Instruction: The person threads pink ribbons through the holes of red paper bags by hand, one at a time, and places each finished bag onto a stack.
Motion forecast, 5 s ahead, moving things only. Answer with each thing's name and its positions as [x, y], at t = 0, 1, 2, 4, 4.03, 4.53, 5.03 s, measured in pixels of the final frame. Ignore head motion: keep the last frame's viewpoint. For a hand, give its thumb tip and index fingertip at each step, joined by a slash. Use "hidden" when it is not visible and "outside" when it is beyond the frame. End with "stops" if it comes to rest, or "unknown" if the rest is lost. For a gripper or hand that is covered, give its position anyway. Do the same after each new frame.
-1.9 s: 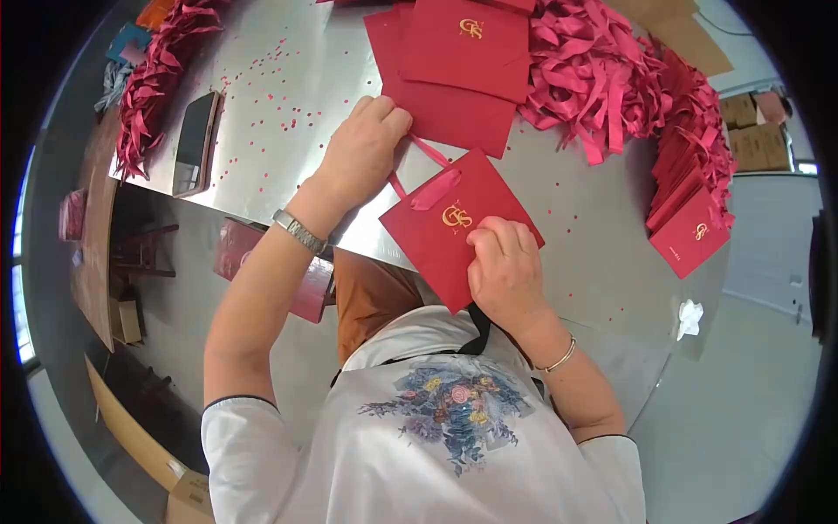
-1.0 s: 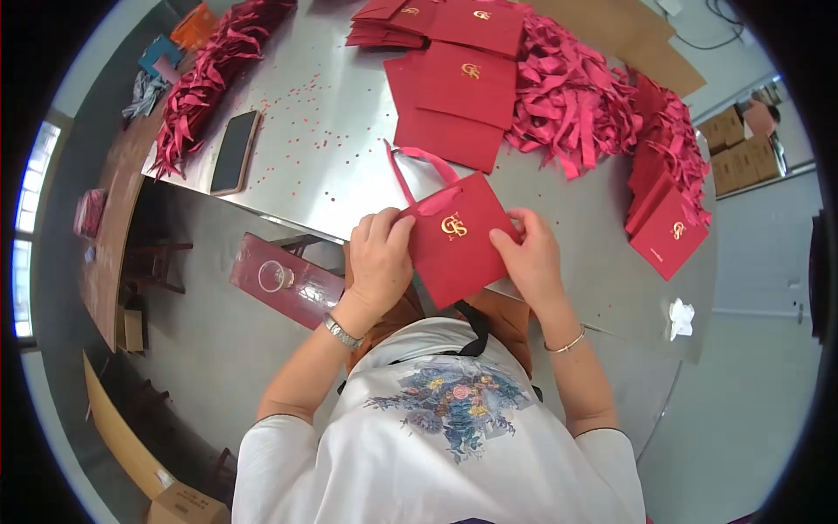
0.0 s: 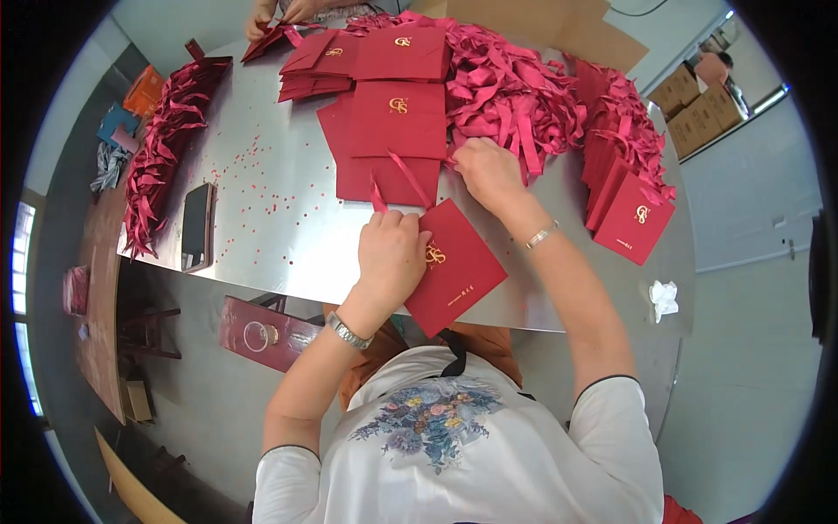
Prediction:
red paper bag with gold logo: [443, 267] [433, 284] [432, 294] stops
pink ribbon: [406, 177] [406, 192] [397, 198] [392, 221] stops
pink ribbon: hidden [505, 203] [469, 205] [470, 261] [471, 260] [487, 260] [433, 247]
left hand: [423, 235]/[416, 220] [420, 247]/[420, 231] [417, 247]/[418, 237] [381, 278]/[374, 273] [380, 275]/[373, 271] stops
right hand: [463, 164]/[460, 160] [487, 253]/[488, 248] [423, 254]/[433, 248] [486, 277]/[478, 239] [497, 280]/[489, 244] [573, 322]/[563, 283] [411, 284]/[409, 274]

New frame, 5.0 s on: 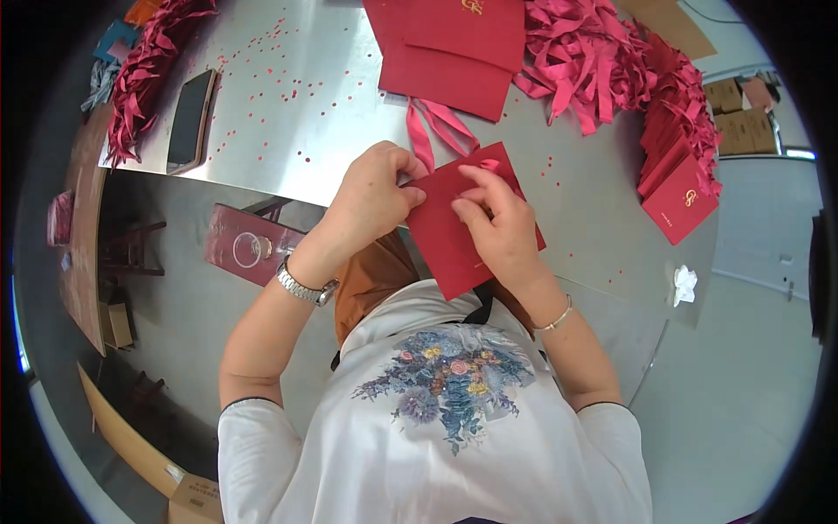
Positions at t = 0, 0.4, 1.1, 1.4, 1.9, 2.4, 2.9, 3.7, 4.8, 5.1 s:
red paper bag with gold logo: [473, 219] [471, 219] [468, 217] [468, 217] [475, 211] [469, 210] [467, 213] [470, 190] stops
pink ribbon: [439, 124] [435, 124] [433, 124] [435, 122] [435, 121] [429, 122] [427, 123] [411, 115] [425, 119] [418, 115]
pink ribbon: [494, 168] [507, 184] [504, 179] [507, 176] [509, 172] [504, 174] [501, 173] [495, 165] [511, 174] [486, 173]
left hand: [414, 192]/[413, 175] [411, 196]/[412, 185] [406, 186]/[412, 180] [411, 178]/[413, 175] [410, 183]/[415, 171] [410, 197]/[413, 189] [410, 196]/[409, 189] [403, 181]/[400, 178] [421, 192]/[422, 189] [395, 188]/[402, 182]
right hand: [459, 205]/[458, 192] [444, 201]/[449, 196] [431, 196]/[441, 200] [433, 193]/[444, 202] [443, 191]/[451, 191] [442, 197]/[449, 198] [431, 201]/[439, 199] [425, 185]/[437, 199] [429, 204]/[443, 185] [454, 235]/[455, 200]

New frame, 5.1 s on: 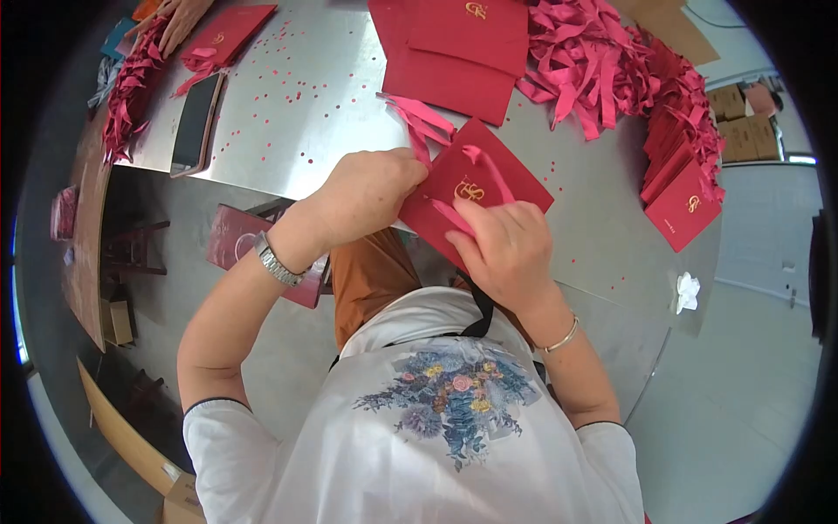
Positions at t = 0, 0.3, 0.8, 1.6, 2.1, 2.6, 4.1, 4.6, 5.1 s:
red paper bag with gold logo: [477, 196] [469, 201] [469, 201] [472, 199] [450, 204] [647, 206] [684, 218] stops
pink ribbon: [422, 118] [422, 120] [419, 120] [428, 122] [402, 125] [648, 153] hidden hidden hidden
pink ribbon: [490, 177] [476, 188] [437, 169] [432, 171] [434, 172] [671, 186] [706, 202] stops
red paper bag with gold logo: [469, 30] [469, 30] [469, 30] [469, 30] [469, 30] [469, 30] [452, 45] [473, 179] [454, 197]
pink ribbon: hidden hidden hidden hidden hidden hidden [539, 91] [550, 143] [539, 155]
left hand: [398, 191]/[405, 185] [371, 169]/[372, 162] [353, 124]/[371, 105] [396, 117]/[407, 110] [390, 236]/[394, 239] [594, 215]/[602, 193] [408, 64]/[402, 39] [450, 195]/[448, 152] [457, 164]/[456, 131]
right hand: [456, 239]/[458, 204] [467, 248]/[528, 179] [466, 245]/[508, 180] [464, 249]/[499, 186] [444, 251]/[480, 196] [664, 237]/[677, 224] [557, 139]/[555, 125] [530, 208]/[528, 197] [491, 209]/[494, 205]

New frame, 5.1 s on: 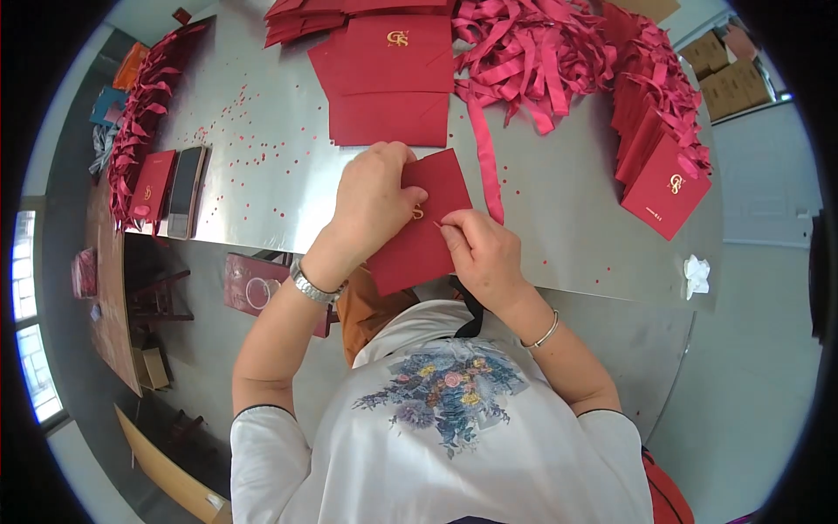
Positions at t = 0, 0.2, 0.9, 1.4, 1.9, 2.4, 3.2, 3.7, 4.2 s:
red paper bag with gold logo: [412, 223] [411, 230] [418, 240] [424, 245] [396, 259] [419, 252] [420, 261] [423, 260] [421, 230]
pink ribbon: [487, 164] [484, 162] [473, 142] [486, 140] [472, 145] [478, 143] [474, 172] [421, 212] [461, 198]
left hand: [413, 191]/[405, 160] [410, 199]/[400, 173] [418, 206]/[419, 186] [415, 198]/[419, 179] [390, 202]/[395, 183] [402, 190]/[411, 185] [366, 195]/[368, 193] [377, 262]/[366, 247] [368, 202]/[358, 200]
right hand: [448, 228]/[451, 223] [448, 233]/[451, 220] [434, 196]/[441, 190] [431, 184]/[428, 177] [406, 196]/[407, 185] [423, 204]/[437, 196] [431, 221]/[436, 203] [430, 219]/[438, 215] [515, 233]/[517, 218]

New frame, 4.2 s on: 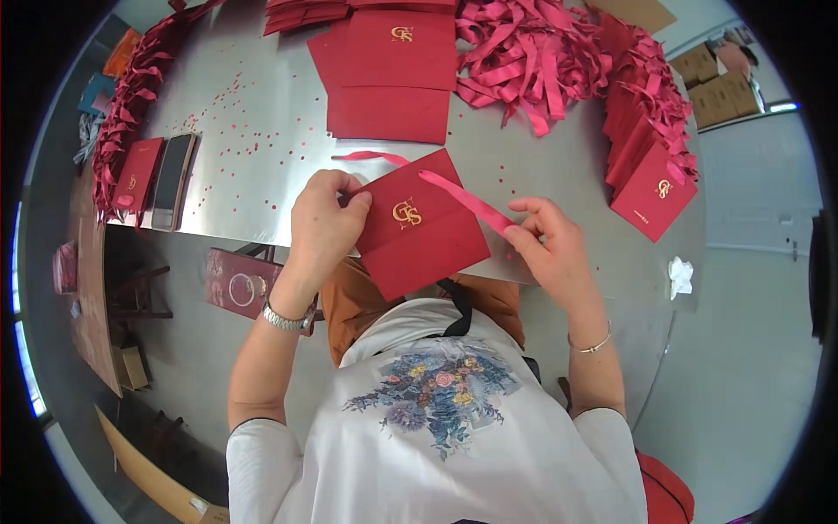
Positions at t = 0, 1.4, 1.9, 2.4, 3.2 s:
pink ribbon: [458, 195] [436, 182] [414, 157] [406, 155] [403, 148]
left hand: [363, 195]/[352, 193] [376, 204]/[374, 190] [376, 202]/[379, 190] [378, 200]/[379, 190] [377, 195]/[376, 183]
right hand: [511, 231]/[512, 217] [403, 212]/[407, 211] [399, 202]/[406, 207] [400, 207]/[404, 200] [392, 195]/[404, 194]

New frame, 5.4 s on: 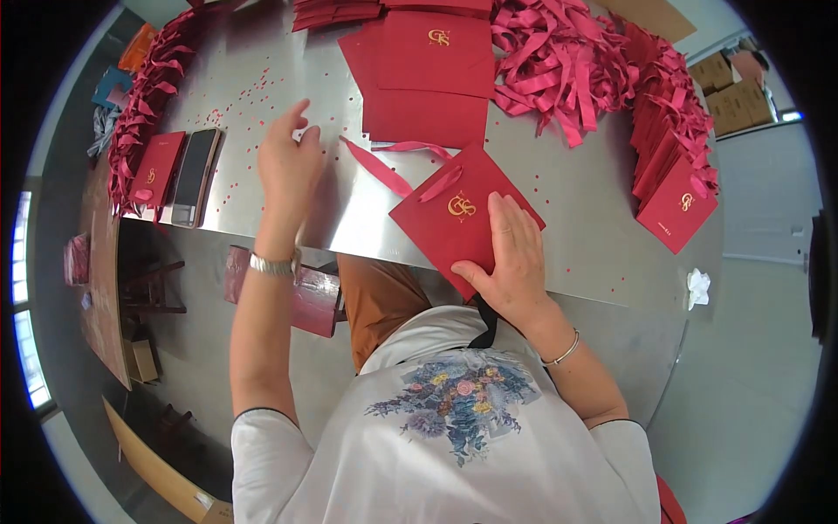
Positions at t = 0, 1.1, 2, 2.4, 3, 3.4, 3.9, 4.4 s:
red paper bag with gold logo: [467, 220] [468, 221] [420, 260] [421, 263] [417, 247] [465, 180] [450, 217] [449, 241]
pink ribbon: [439, 182] [436, 184] [325, 199] [323, 215] [319, 216] [349, 173] [383, 130] [404, 139]
pink ribbon: hidden hidden [587, 179] [611, 196] [579, 207] [551, 214] [559, 295] [546, 236]
left hand: [325, 134]/[331, 117] [392, 226]/[395, 200] [445, 193]/[460, 192] [449, 186]/[453, 178] [444, 160]/[439, 158] [448, 125]/[451, 113] [427, 177]/[409, 165] [441, 198]/[434, 178]
right hand: [457, 264]/[492, 196] [456, 262]/[477, 213] [603, 213]/[600, 200] [557, 147]/[561, 134] [481, 226]/[485, 221] [492, 272]/[498, 260] [589, 242]/[582, 232] [469, 201]/[475, 200]

